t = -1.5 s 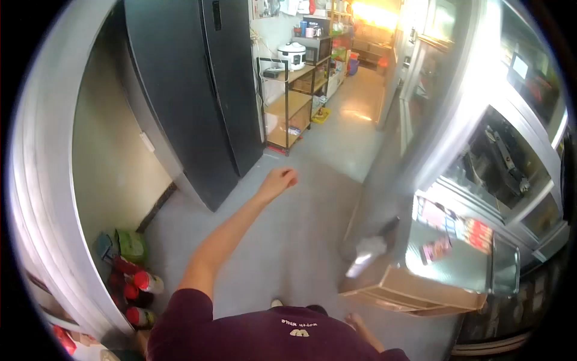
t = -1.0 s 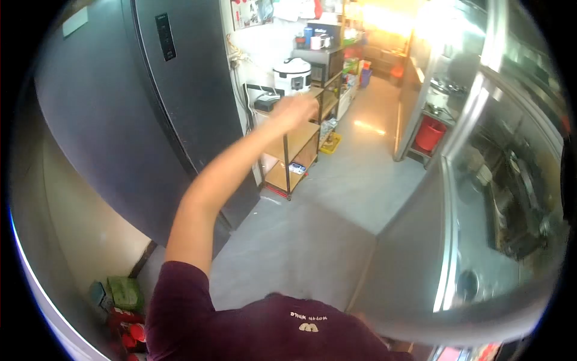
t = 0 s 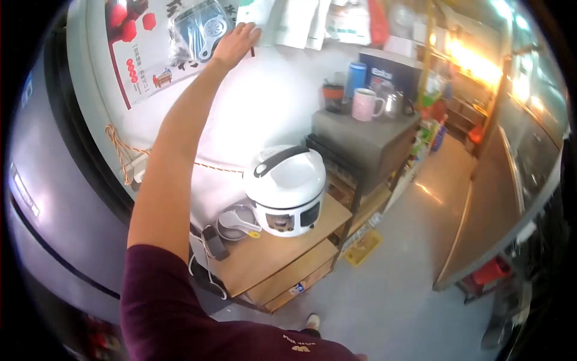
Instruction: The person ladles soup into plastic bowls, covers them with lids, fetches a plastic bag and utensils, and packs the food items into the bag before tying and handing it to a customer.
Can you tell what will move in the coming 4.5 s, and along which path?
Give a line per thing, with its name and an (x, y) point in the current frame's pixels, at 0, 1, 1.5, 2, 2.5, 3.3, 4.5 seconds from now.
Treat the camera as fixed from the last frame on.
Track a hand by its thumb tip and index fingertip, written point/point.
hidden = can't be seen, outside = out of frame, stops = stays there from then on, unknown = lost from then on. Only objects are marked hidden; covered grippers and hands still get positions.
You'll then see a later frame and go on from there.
white plastic bag with green print: hidden (259, 16) (262, 16) (260, 10) (89, 282) hidden hidden
left hand: (245, 43)/(256, 30) (251, 17)/(227, 20) (240, 27)/(236, 22) (238, 75)/(234, 74) (81, 331)/(80, 330) unknown
right hand: (350, 354)/(352, 353) (356, 314)/(354, 314) (355, 314)/(353, 315) (338, 306)/(336, 306) (250, 334)/(249, 334) unknown

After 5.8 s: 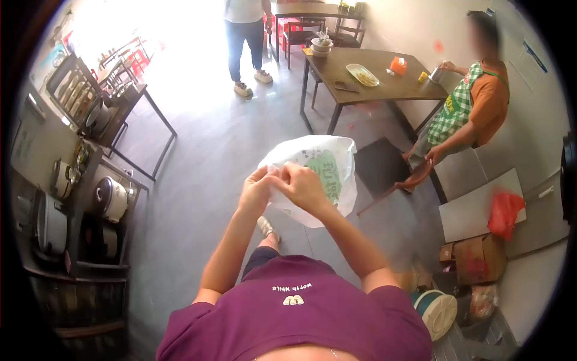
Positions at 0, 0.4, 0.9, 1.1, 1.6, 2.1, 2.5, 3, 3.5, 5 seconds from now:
white plastic bag with green print: (316, 176) (274, 87) (297, 55) (282, 52) (343, 90) (404, 341) outside hidden hidden hidden
left hand: (272, 170)/(277, 165) (283, 74)/(287, 76) (285, 58)/(285, 60) (252, 56)/(254, 58) (327, 65)/(328, 69) (423, 309)/(422, 308) outside unknown
right hand: (274, 174)/(292, 177) (303, 80)/(306, 86) (321, 47)/(320, 49) (308, 40)/(308, 41) (371, 106)/(373, 112) outside unknown

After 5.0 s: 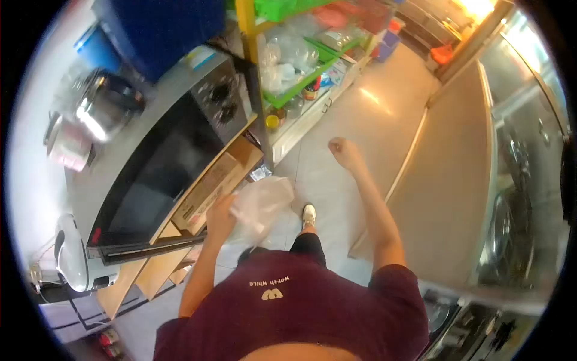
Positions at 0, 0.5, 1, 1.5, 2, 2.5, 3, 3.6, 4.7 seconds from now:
white plastic bag with green print: (261, 208) (271, 189) (287, 176) (273, 200) (206, 359) outside outside hidden hidden
utensils in clear wrappers: hidden hidden (307, 51) (324, 39) outside hidden hidden hidden hidden
left hand: (232, 213)/(235, 200) (248, 207)/(247, 192) (268, 193)/(264, 178) (253, 225)/(248, 211) outside outside outside unknown
right hand: (332, 149)/(333, 149) (294, 72)/(298, 69) (298, 68)/(299, 66) (328, 62)/(325, 60) outside unknown

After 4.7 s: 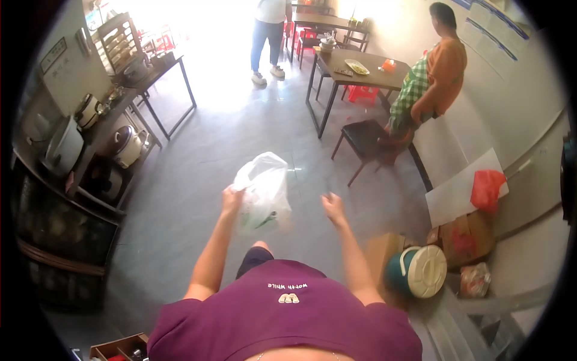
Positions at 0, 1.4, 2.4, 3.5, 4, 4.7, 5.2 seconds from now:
white plastic bag with green print: (262, 191) (298, 39) (327, 41) (331, 38) (335, 44) (341, 46) (338, 51)
utensils in clear wrappers: (328, 192) (338, 35) (336, 43) (333, 48) stops
left hand: (243, 188)/(242, 188) (295, 34)/(293, 37) (326, 40)/(328, 42) (330, 35)/(330, 36) (332, 38)/(332, 40) (337, 45)/(342, 43) (334, 50)/(338, 50)
right hand: (324, 199)/(326, 201) (339, 41)/(339, 42) (335, 48)/(332, 48) (343, 44)/(346, 44) (343, 50)/(345, 49) (340, 52)/(344, 49) (346, 35)/(348, 39)

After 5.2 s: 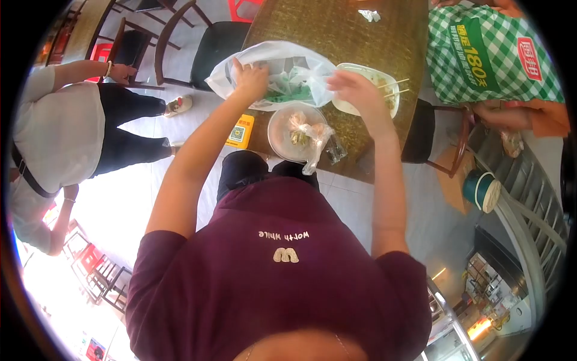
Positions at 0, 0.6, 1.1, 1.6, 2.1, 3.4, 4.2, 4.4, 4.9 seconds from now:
white plastic bag with green print: (275, 78) (267, 75) (244, 82) (279, 86) (279, 86) (279, 86) (275, 69) (270, 71) (245, 67)
lidded plastic soup bowl topped with a sauce pouch: (298, 133) (299, 132) (298, 135) (296, 139) (303, 135) (284, 60) (274, 60) stops
left hand: (261, 88)/(264, 72) (275, 124)/(283, 131) (282, 74)/(275, 69) (272, 120)/(274, 116) (276, 122)/(283, 120) (258, 44)/(268, 52) (276, 89)/(248, 81) (270, 95)/(250, 84) (225, 79)/(228, 74)
right hand: (338, 93)/(334, 76) (316, 130)/(318, 117) (311, 137)/(316, 124) (307, 143)/(315, 126) (317, 140)/(322, 123) (299, 50)/(300, 46) (284, 51)/(287, 46) stops

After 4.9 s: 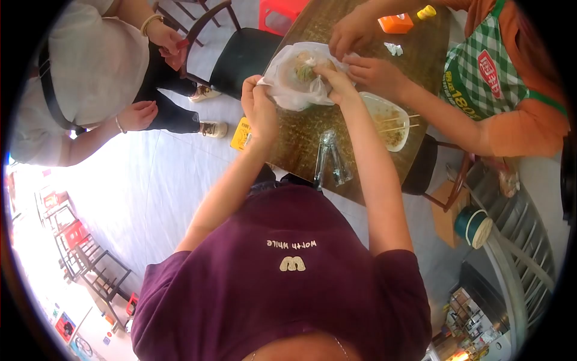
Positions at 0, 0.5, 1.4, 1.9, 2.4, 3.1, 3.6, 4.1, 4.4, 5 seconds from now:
white plastic bag with green print: (298, 78) (315, 72) (308, 67) (302, 75) (301, 70) (292, 77) (294, 80) (286, 75) (281, 64) (281, 68)
lidded plastic soup bowl topped with a sauce pouch: (307, 72) (304, 75) (304, 75) (304, 75) (295, 72) (290, 69) (289, 70) (272, 63) stops
left hand: (261, 84)/(266, 80) (257, 90)/(256, 80) (252, 106)/(248, 95) (252, 98)/(259, 96) (286, 92)/(283, 86) (274, 92)/(276, 88) (279, 109)/(281, 106) (276, 141)/(274, 126) (262, 63)/(263, 64) (239, 55)/(236, 57)
right hand: (314, 67)/(315, 62) (342, 134)/(356, 121) (292, 109)/(289, 104) (353, 105)/(350, 106) (300, 86)/(309, 84) (289, 87)/(283, 86) (300, 88)/(299, 89) (296, 25)/(298, 27) (310, 22)/(309, 23) (322, 55)/(329, 37)

